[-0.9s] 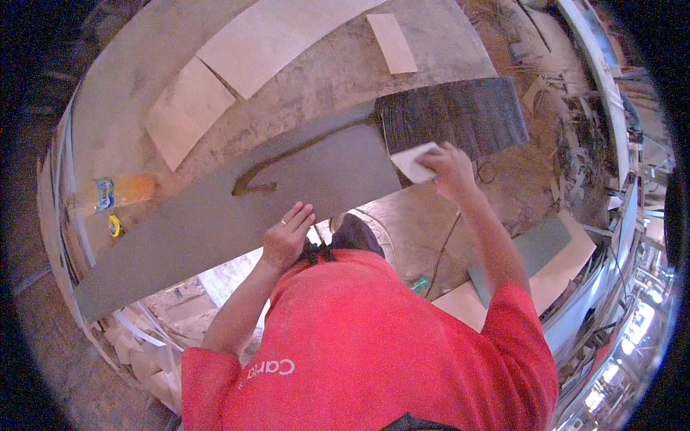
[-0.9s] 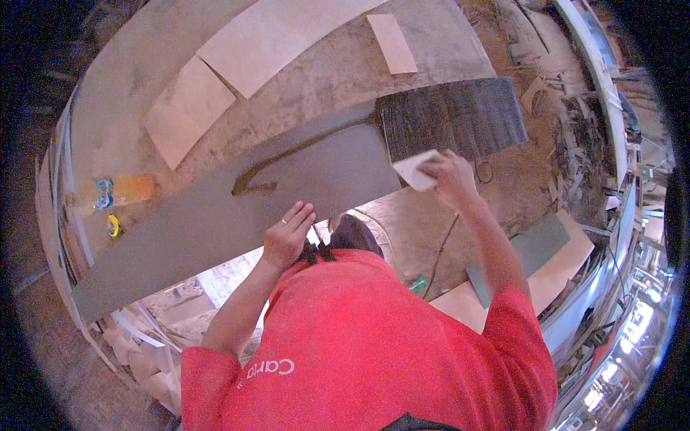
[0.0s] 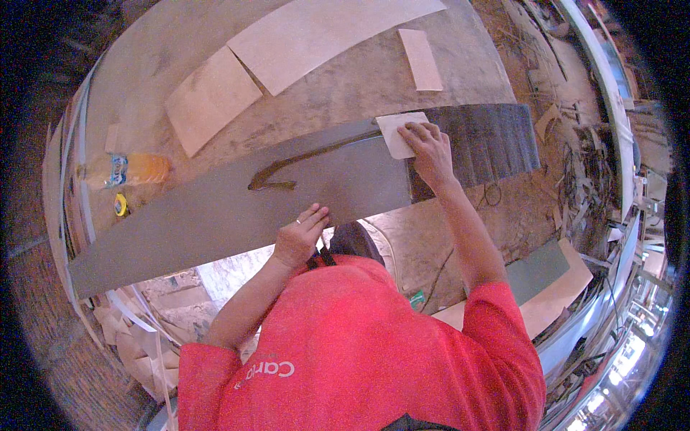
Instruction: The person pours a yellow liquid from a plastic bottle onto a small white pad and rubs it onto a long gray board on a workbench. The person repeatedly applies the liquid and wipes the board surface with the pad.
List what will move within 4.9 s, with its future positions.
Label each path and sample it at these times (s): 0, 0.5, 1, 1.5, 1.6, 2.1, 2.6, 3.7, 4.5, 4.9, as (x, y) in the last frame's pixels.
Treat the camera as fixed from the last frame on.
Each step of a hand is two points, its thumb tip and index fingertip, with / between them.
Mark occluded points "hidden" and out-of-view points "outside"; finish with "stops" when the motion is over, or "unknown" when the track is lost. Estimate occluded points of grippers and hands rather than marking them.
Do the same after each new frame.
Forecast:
small white spreader pad: (402, 135) (405, 133) (403, 158) (397, 174) (380, 154) (378, 136) (379, 137) (383, 190) (355, 141) (358, 140)
left hand: (318, 230)/(324, 218) (316, 230)/(324, 218) (317, 227)/(325, 217) (314, 240)/(314, 220) (294, 242)/(287, 219) (267, 246)/(256, 222) stops
right hand: (419, 150)/(400, 127) (422, 148)/(405, 127) (427, 168)/(411, 155) (423, 190)/(403, 167) (405, 169)/(384, 146) (396, 149)/(376, 128) (398, 149)/(377, 129) (405, 205)/(387, 183) (372, 155)/(351, 134) (375, 152)/(355, 133)

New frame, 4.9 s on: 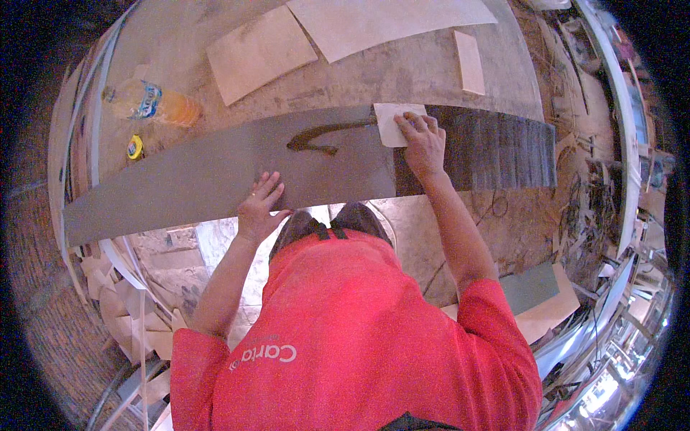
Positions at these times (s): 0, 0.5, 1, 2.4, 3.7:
small white spreader pad: (399, 124) (400, 124) (411, 193) (374, 125) (378, 204)
left hand: (286, 213)/(282, 186) (290, 213)/(285, 185) (290, 211)/(296, 186) (256, 214)/(259, 203) (261, 214)/(264, 201)
right hand: (413, 138)/(398, 116) (414, 141)/(398, 118) (426, 206)/(416, 192) (389, 141)/(372, 119) (400, 218)/(384, 200)

